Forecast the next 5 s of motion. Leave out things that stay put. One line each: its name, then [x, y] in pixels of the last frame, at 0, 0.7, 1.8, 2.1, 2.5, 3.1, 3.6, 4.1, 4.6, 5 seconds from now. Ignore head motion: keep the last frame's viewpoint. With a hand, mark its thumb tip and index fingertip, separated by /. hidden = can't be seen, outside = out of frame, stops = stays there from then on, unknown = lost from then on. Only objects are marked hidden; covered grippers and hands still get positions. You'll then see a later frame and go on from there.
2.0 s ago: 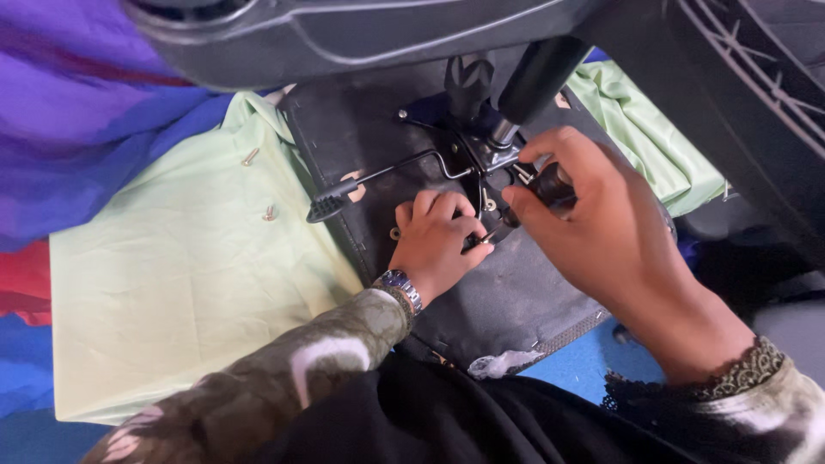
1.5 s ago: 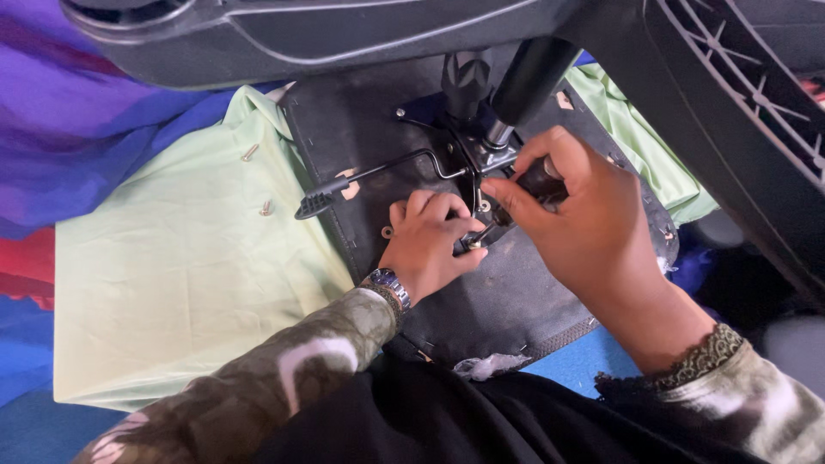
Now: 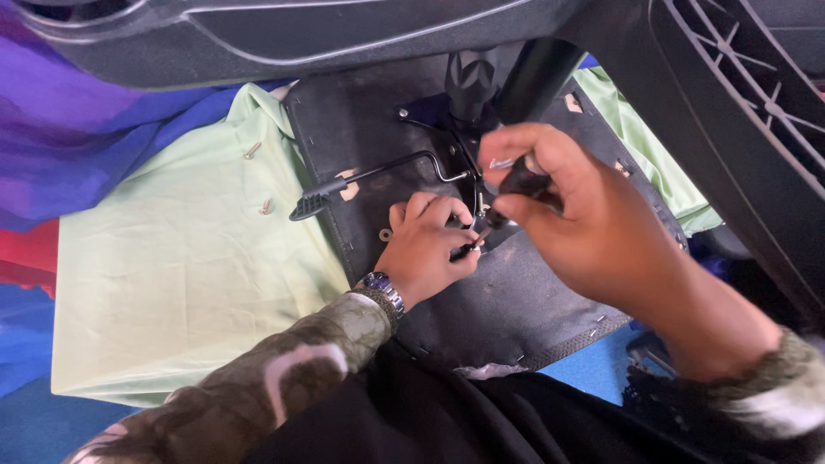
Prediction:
black and red screwdriver: [511, 196] [517, 197] [518, 193] [523, 190] [517, 191] [514, 184] [503, 193] [505, 194] [489, 200] [502, 201]
right hand: [491, 204]/[499, 160] [490, 182]/[493, 149] [500, 204]/[504, 136] [505, 187]/[516, 146] [499, 173]/[504, 149] [496, 175]/[503, 136] [466, 189]/[481, 146] [499, 168]/[503, 135] [487, 199]/[487, 164] [484, 198]/[495, 172]

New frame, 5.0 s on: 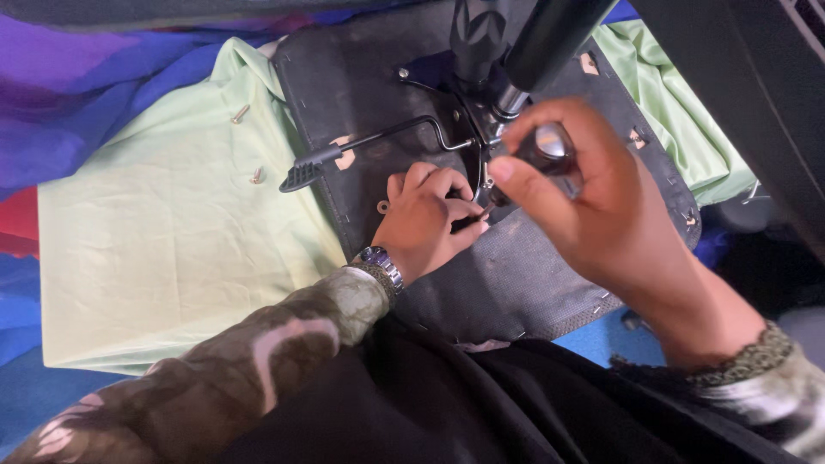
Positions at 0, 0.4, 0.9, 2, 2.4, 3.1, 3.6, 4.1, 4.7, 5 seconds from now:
black and red screwdriver: [523, 171] [539, 173] [543, 164] [543, 172] [542, 175] [546, 170] [548, 175] [557, 173] [550, 174] [549, 172]
right hand: [505, 168]/[516, 140] [516, 147]/[544, 127] [529, 137]/[550, 108] [537, 142]/[545, 149] [532, 169]/[540, 159] [537, 178]/[549, 148] [543, 185]/[549, 143] [552, 177]/[558, 116] [540, 167]/[557, 148] [536, 173]/[539, 125]

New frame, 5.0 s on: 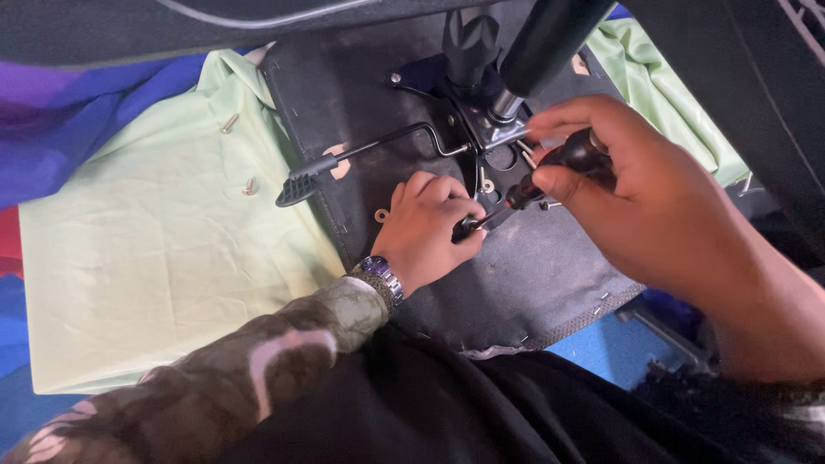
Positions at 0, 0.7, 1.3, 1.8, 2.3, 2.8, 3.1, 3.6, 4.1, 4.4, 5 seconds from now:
black and red screwdriver: [545, 174] [533, 171] [540, 176] [543, 173] [539, 176] [539, 173] [539, 169] [540, 171] [537, 173] [526, 168] [533, 171]
right hand: [533, 176]/[533, 128] [533, 162]/[530, 128] [528, 165]/[527, 138] [529, 169]/[549, 120] [516, 178]/[544, 137] [518, 159]/[539, 117] [549, 151]/[541, 106] [541, 177]/[529, 115] [529, 180]/[520, 119] [503, 170]/[516, 116] [515, 169]/[536, 127]

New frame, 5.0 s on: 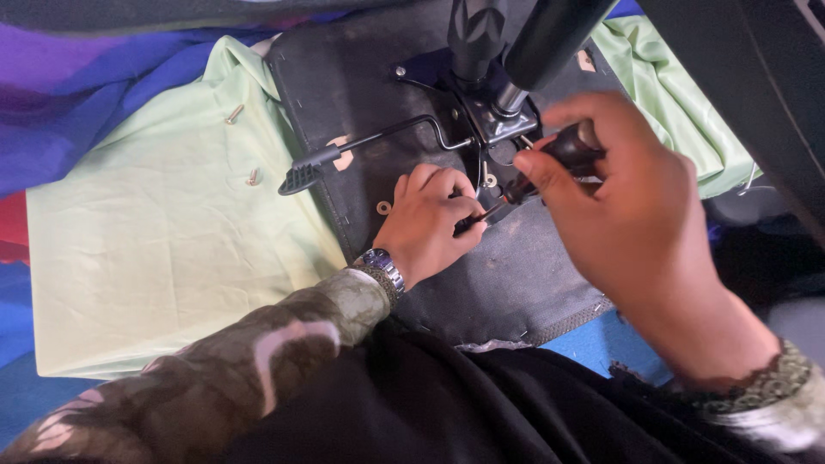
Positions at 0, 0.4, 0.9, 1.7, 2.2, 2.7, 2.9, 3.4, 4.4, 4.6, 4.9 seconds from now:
black and red screwdriver: [543, 168] [537, 180] [537, 165] [543, 192] [542, 186] [540, 183] [541, 182] [525, 193] [532, 197] [535, 195] [548, 197]
right hand: [524, 165]/[546, 123] [525, 203]/[532, 173] [525, 176]/[534, 99] [544, 202]/[546, 177] [523, 191]/[542, 168] [513, 198]/[524, 158] [514, 194]/[527, 147] [499, 218]/[507, 185] [529, 218]/[538, 198] [533, 207]/[557, 189] [549, 219]/[548, 170]

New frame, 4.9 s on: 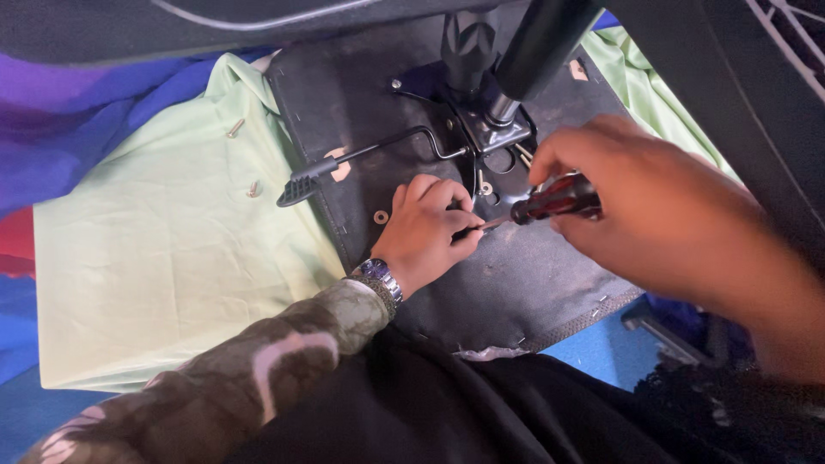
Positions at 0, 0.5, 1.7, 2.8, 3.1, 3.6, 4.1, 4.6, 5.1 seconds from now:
black and red screwdriver: [545, 204] [537, 186] [536, 183] [538, 185] [526, 186] [553, 177] [535, 180] [538, 177] [528, 191]
right hand: [546, 225]/[544, 177] [517, 197]/[538, 173] [514, 185]/[553, 157] [529, 204]/[516, 137] [541, 204]/[512, 165] [546, 184]/[557, 145] [535, 196]/[518, 160] [529, 192]/[544, 132] [549, 209]/[519, 178]

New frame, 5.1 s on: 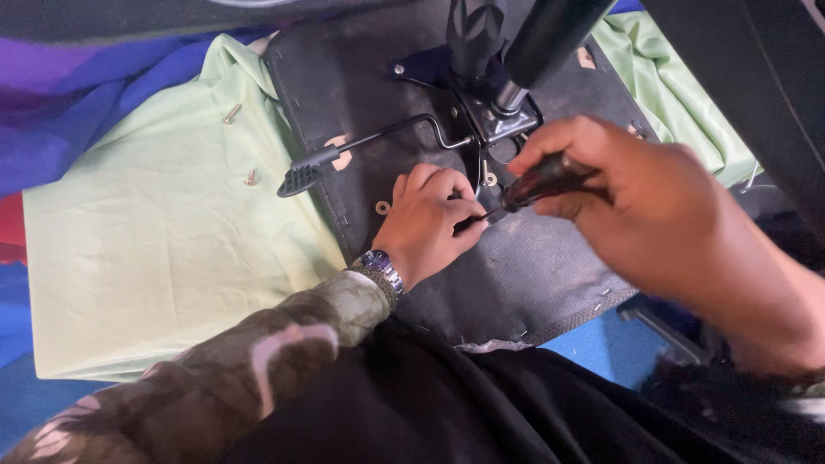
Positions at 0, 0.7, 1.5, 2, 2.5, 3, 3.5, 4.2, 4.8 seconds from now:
black and red screwdriver: [534, 183] [535, 195] [535, 176] [544, 179] [541, 173] [537, 178] [539, 158] [541, 170] [514, 197]
right hand: [555, 202]/[525, 169] [504, 224]/[516, 159] [523, 189]/[537, 155] [550, 195]/[520, 157] [533, 186]/[530, 156] [549, 196]/[510, 154] [524, 174]/[538, 126] [524, 190]/[539, 134] [515, 212]/[503, 176]

